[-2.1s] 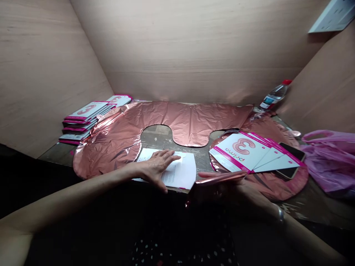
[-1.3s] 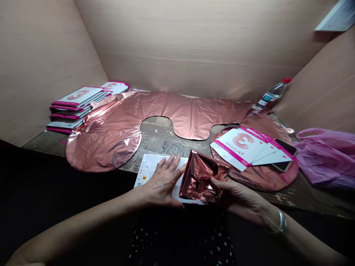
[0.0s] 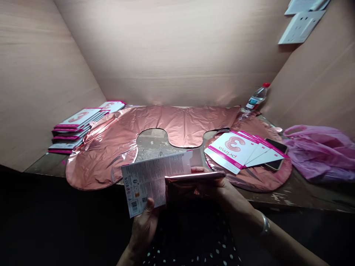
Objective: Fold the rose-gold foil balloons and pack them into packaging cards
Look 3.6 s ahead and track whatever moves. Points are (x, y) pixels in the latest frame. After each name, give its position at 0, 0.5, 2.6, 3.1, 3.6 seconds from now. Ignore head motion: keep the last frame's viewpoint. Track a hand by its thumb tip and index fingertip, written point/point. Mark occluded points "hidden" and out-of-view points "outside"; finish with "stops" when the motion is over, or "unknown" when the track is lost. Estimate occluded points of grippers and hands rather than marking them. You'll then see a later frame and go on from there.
white packaging card sleeve: (161, 181) (163, 173) (178, 159) (171, 155) (172, 156)
folded rose-gold foil balloon: (194, 189) (187, 183) hidden (215, 146) (218, 149)
left hand: (153, 196)/(146, 182) (159, 185)/(157, 174) (173, 178)/(169, 142) (169, 174)/(165, 142) (171, 175)/(165, 144)
right hand: (196, 187)/(188, 172) (192, 181)/(186, 176) unknown

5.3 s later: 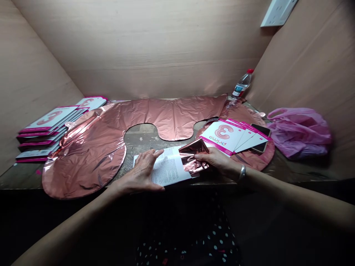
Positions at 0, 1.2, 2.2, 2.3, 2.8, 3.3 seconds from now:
white packaging card sleeve: (165, 166) (163, 171) (165, 172) (162, 173) (163, 161) (160, 160)
folded rose-gold foil balloon: (193, 157) (183, 162) hidden hidden hidden hidden
left hand: (163, 188)/(163, 152) (137, 164)/(134, 154) (168, 205)/(162, 165) (167, 193)/(167, 166) (152, 167)/(165, 161) (154, 196)/(160, 169)
right hand: (192, 159)/(190, 156) (181, 161)/(182, 163) (182, 165)/(178, 167) (180, 168)/(174, 171) (178, 175)/(172, 157) (177, 183)/(169, 165)

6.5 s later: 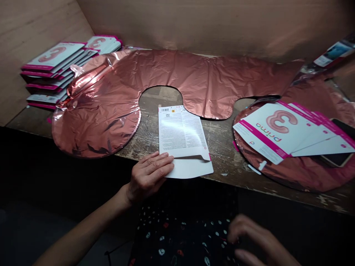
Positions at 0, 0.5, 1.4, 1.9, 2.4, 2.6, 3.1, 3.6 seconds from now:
left hand: (168, 174)/(174, 168) (171, 173)/(174, 173) (172, 171)/(177, 169) (173, 170)/(177, 173) (175, 169)/(181, 170) (178, 168)/(183, 170) (183, 170)/(186, 175) (186, 172)/(189, 176)
right hand: (234, 241)/(227, 232) (199, 174)/(193, 163) (196, 176)/(191, 172) (190, 172)/(189, 174) (188, 171)/(188, 173) (189, 169)/(189, 172) (199, 186)/(190, 184) (192, 179)/(188, 180)

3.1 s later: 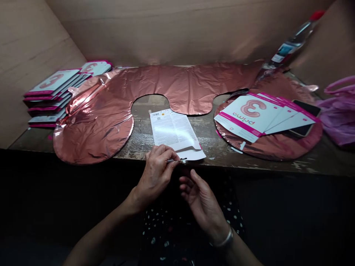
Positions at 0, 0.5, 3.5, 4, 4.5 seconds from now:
right hand: (191, 170)/(184, 173) (184, 166)/(182, 168) unknown

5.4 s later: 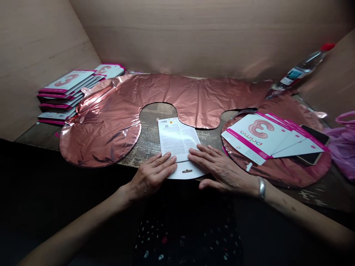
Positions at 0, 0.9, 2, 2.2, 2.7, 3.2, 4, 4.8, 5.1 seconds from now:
left hand: (167, 172)/(178, 166) (165, 172)/(171, 171) (164, 178)/(171, 176) (163, 176)/(168, 177) (157, 175)/(162, 177) (159, 171)/(163, 169) (163, 172)/(167, 171) (189, 183)/(190, 169) (189, 181)/(191, 169)
right hand: (198, 187)/(189, 156) (182, 157)/(183, 151) (202, 180)/(194, 175) (202, 178)/(195, 175) (206, 176)/(198, 171) (203, 172)/(199, 168) (193, 168)/(190, 164) (193, 158)/(197, 158) (200, 154)/(197, 155)

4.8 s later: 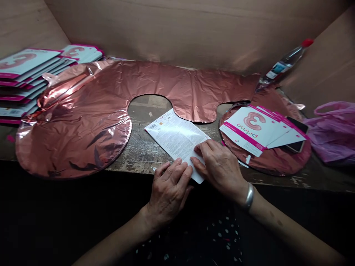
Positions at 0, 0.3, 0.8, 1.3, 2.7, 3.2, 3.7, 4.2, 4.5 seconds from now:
right hand: (195, 156)/(199, 155) (201, 151)/(198, 152) (194, 156)/(198, 156) (198, 157)/(198, 158) (196, 154)/(200, 151) (197, 153)/(199, 151) (204, 148)/(202, 150) (196, 157)/(197, 161) (193, 159)/(195, 159)

